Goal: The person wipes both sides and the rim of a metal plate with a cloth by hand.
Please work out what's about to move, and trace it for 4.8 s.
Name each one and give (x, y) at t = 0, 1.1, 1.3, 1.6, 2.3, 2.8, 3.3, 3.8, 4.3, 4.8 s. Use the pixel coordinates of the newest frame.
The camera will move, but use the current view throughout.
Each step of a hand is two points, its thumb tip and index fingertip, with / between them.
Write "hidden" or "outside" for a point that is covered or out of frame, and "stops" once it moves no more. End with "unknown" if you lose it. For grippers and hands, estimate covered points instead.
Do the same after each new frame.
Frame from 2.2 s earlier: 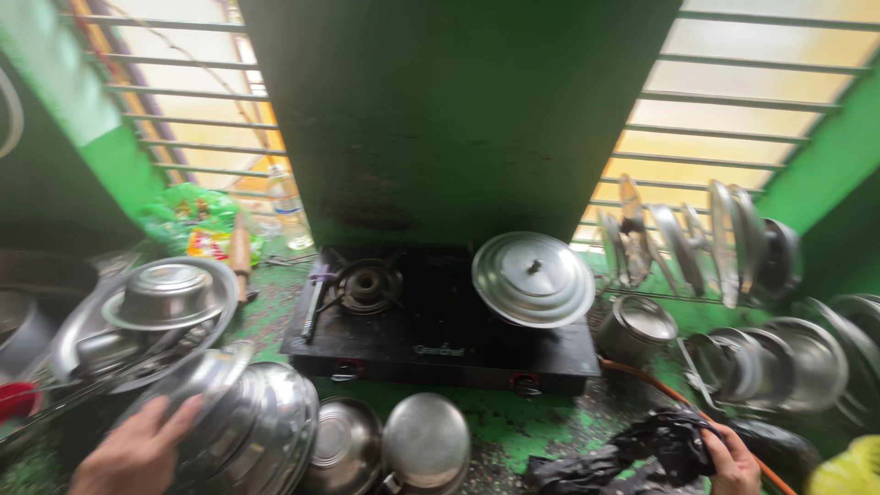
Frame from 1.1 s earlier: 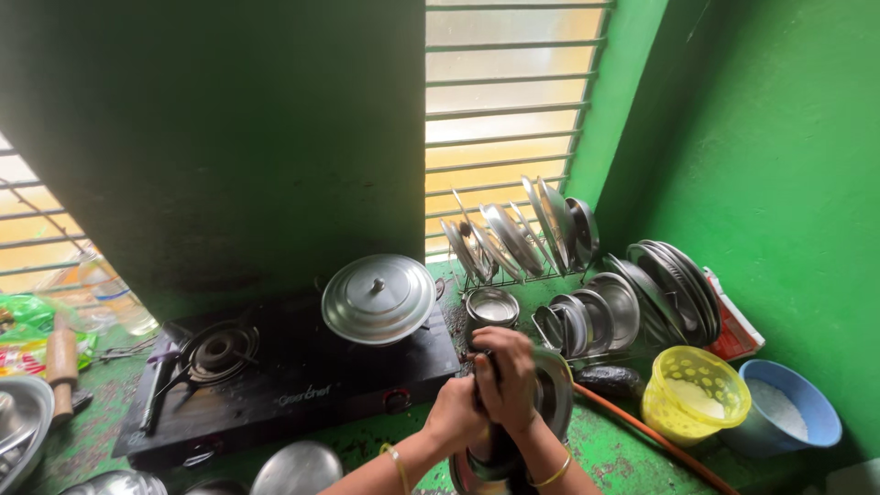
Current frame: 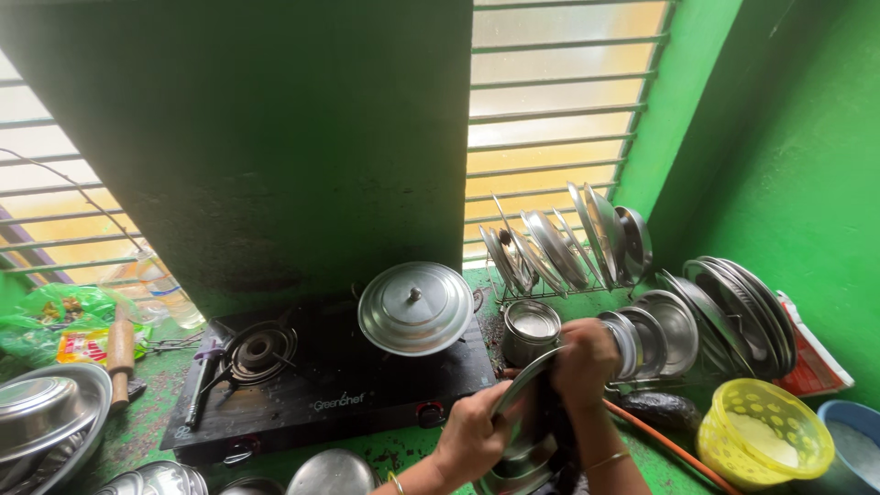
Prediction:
round steel plate: (529, 419) (528, 417) (527, 396) (540, 393) (517, 396) (521, 408) (517, 411) (511, 421) (523, 402) (514, 407)
dark wiping cloth: (555, 419) (543, 422) (552, 397) (524, 434) (538, 397) (557, 379) (549, 401) (513, 357) (547, 409) (535, 406)
left hand: (507, 416)/(521, 385) (497, 448)/(510, 376) (498, 456)/(512, 381) (491, 443)/(500, 391) (486, 448)/(498, 373) (492, 436)/(505, 399) (487, 436)/(496, 411) (489, 438)/(489, 367) (488, 454)/(507, 384) (486, 452)/(499, 376)
right hand: (570, 332)/(567, 335) (510, 350)/(530, 345) (579, 307)/(559, 325) (493, 372)/(499, 375) (541, 315)/(539, 317) (485, 349)/(492, 357) (461, 389)/(474, 389) (532, 329)/(532, 343) (578, 315)/(556, 331) (540, 324)/(539, 333)

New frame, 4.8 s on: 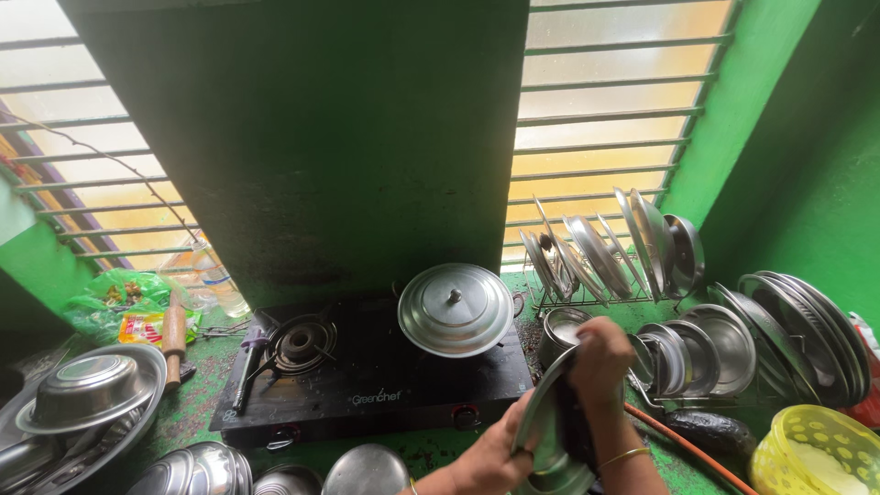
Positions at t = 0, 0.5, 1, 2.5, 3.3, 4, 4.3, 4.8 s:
round steel plate: (553, 419) (564, 420) (556, 429) (556, 438) (554, 422) (560, 434) (561, 440) (556, 434)
dark wiping cloth: (575, 419) (600, 387) (601, 406) (563, 404) (583, 404) (588, 419) (608, 405) (601, 400)
left hand: (521, 462)/(539, 386) (530, 442)/(544, 398) (525, 443)/(530, 403) (510, 465)/(526, 391) (518, 464)/(531, 386) (524, 473)/(543, 398) (520, 453)/(537, 408) (520, 443)/(528, 409)
right hand: (584, 336)/(583, 344) (531, 355)/(535, 359) (510, 379)/(519, 378) (564, 333)/(564, 337) (606, 317)/(594, 330) (597, 339)/(596, 354) (517, 373)/(523, 376) (509, 374)/(511, 378)

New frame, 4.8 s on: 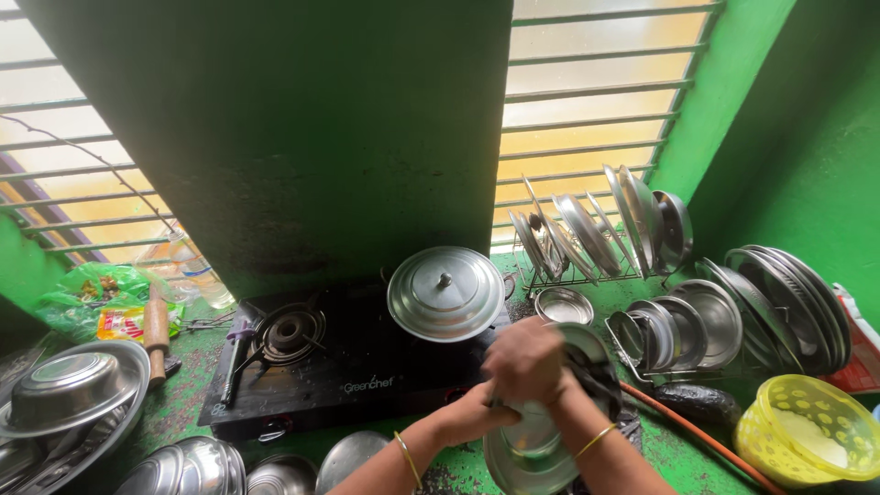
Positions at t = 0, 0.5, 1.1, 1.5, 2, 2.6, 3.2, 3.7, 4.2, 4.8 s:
round steel plate: (547, 412) (543, 404) (548, 402) (550, 418) (549, 417) (549, 421) (554, 421) (528, 384) (519, 378) (521, 381)
dark wiping cloth: (591, 378) (574, 383) (581, 390) (606, 391) (593, 382) (587, 385) (588, 380) (559, 338) (519, 367) (495, 404)
left hand: (512, 422)/(519, 389) (511, 443)/(528, 369) (512, 451)/(531, 372) (506, 438)/(524, 390) (511, 440)/(526, 392) (512, 436)/(525, 391) (510, 439)/(525, 398) (489, 402)/(488, 360) (456, 366)/(475, 354) (465, 377)/(472, 357)
right hand: (500, 356)/(502, 360) (588, 300)/(583, 308) (609, 299)/(591, 316) (522, 338)/(525, 343) (492, 372)/(506, 374) (497, 376)/(499, 376) (502, 361)/(507, 365) (591, 322)/(597, 303) (514, 402)/(522, 374) (507, 434)/(501, 401)

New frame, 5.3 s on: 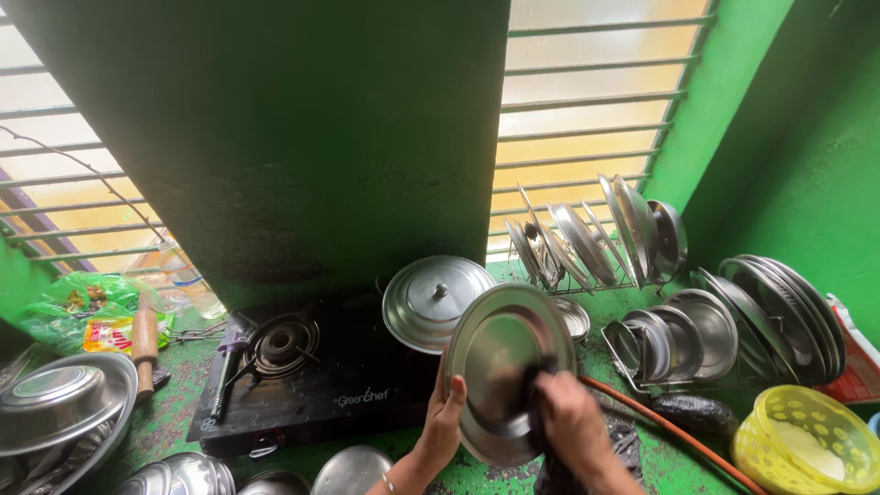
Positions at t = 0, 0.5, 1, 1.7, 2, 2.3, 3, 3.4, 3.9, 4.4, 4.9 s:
round steel plate: (512, 374) (525, 376) (538, 372) (537, 373) (516, 362) (533, 368) (541, 370) (512, 366) (516, 364) (535, 370) (545, 373)
dark wiping cloth: (540, 388) (548, 384) (509, 364) (509, 356) (536, 371) (503, 365) (508, 359) (495, 397) (533, 376) (546, 384) (506, 370)
left hand: (457, 375)/(458, 338) (478, 376)/(479, 339) (491, 375)/(495, 349) (485, 373)/(490, 338) (460, 361)/(461, 324) (484, 373)/(482, 335) (484, 372)/(481, 335) (460, 363)/(459, 328) (463, 367)/(462, 328) (482, 362)/(484, 327) (487, 372)/(485, 336)
right hand: (544, 396)/(537, 378) (558, 341)/(548, 323) (512, 388)/(506, 372) (516, 380)/(508, 359) (552, 374)/(542, 359) (513, 391)/(502, 373) (522, 383)/(513, 366) (522, 410)/(506, 396) (555, 379)/(542, 362) (554, 336)/(542, 321) (514, 398)/(506, 378)

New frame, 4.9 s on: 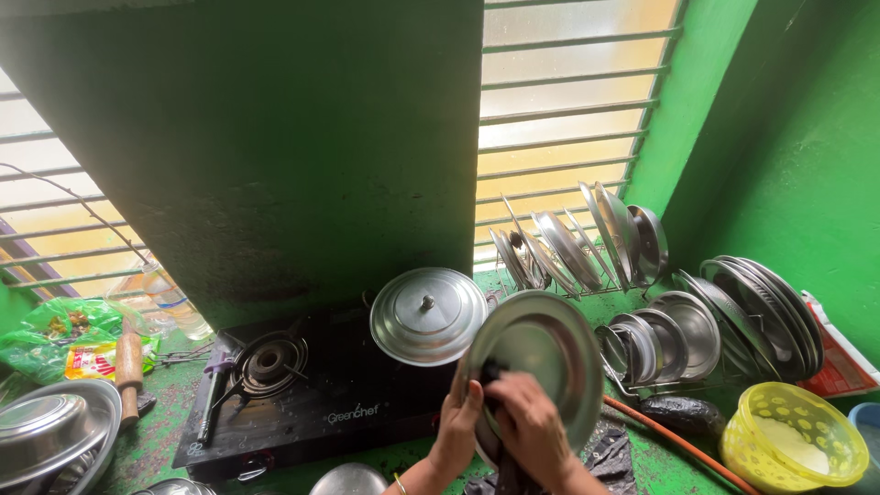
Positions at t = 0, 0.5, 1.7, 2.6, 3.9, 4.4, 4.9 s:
round steel plate: (533, 381) (520, 379) (519, 374) (516, 370) (530, 382) (513, 380) (503, 377)
dark wiping cloth: (495, 380) (502, 414) (544, 382) (490, 398) (497, 371) (483, 409) (526, 394)
left hand: (475, 382)/(473, 345) (471, 386)/(468, 347) (460, 374)/(459, 338) (460, 374)/(458, 339) (475, 378)/(472, 348) (458, 380)/(458, 346) (452, 377)/(449, 341)
right hand: (504, 407)/(495, 388) (530, 436)/(515, 408) (563, 377)/(554, 354) (507, 424)/(489, 404) (509, 378)/(496, 360) (501, 435)/(484, 420) (540, 400)/(527, 390)

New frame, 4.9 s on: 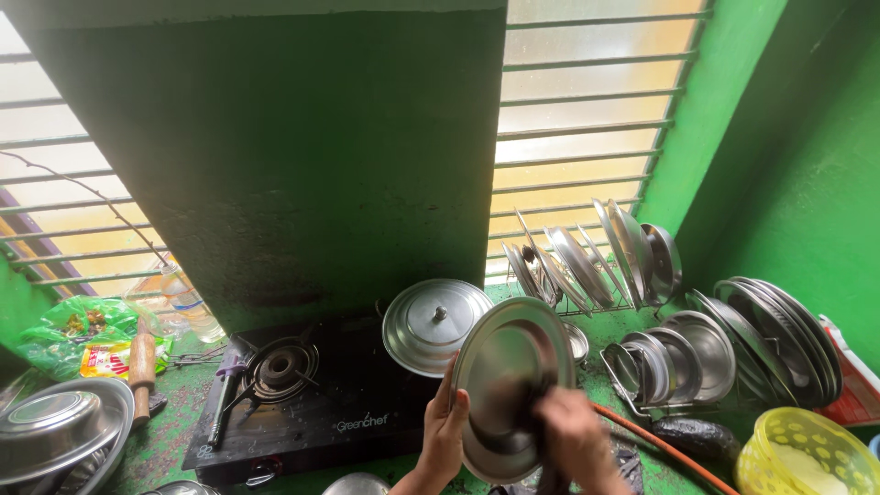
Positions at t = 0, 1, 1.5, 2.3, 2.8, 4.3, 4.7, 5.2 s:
round steel plate: (514, 391) (539, 402) (522, 402) (526, 396) (521, 401) (537, 401) (528, 391) (547, 406)
dark wiping cloth: (536, 410) (508, 408) (504, 448) (491, 423) (543, 425) (503, 447) (554, 415) (529, 427)
left hand: (463, 389)/(460, 352) (493, 401)/(490, 364) (473, 392)/(471, 355) (472, 387)/(473, 354) (474, 401)/(469, 363) (490, 405)/(483, 364) (479, 389)/(473, 351) (497, 404)/(490, 367)
right hand: (551, 416)/(538, 406) (514, 417)/(505, 400) (526, 457)/(512, 440) (508, 446)/(495, 429) (559, 416)/(551, 410) (522, 461)/(509, 441) (568, 369)/(561, 355) (530, 378)/(522, 361)

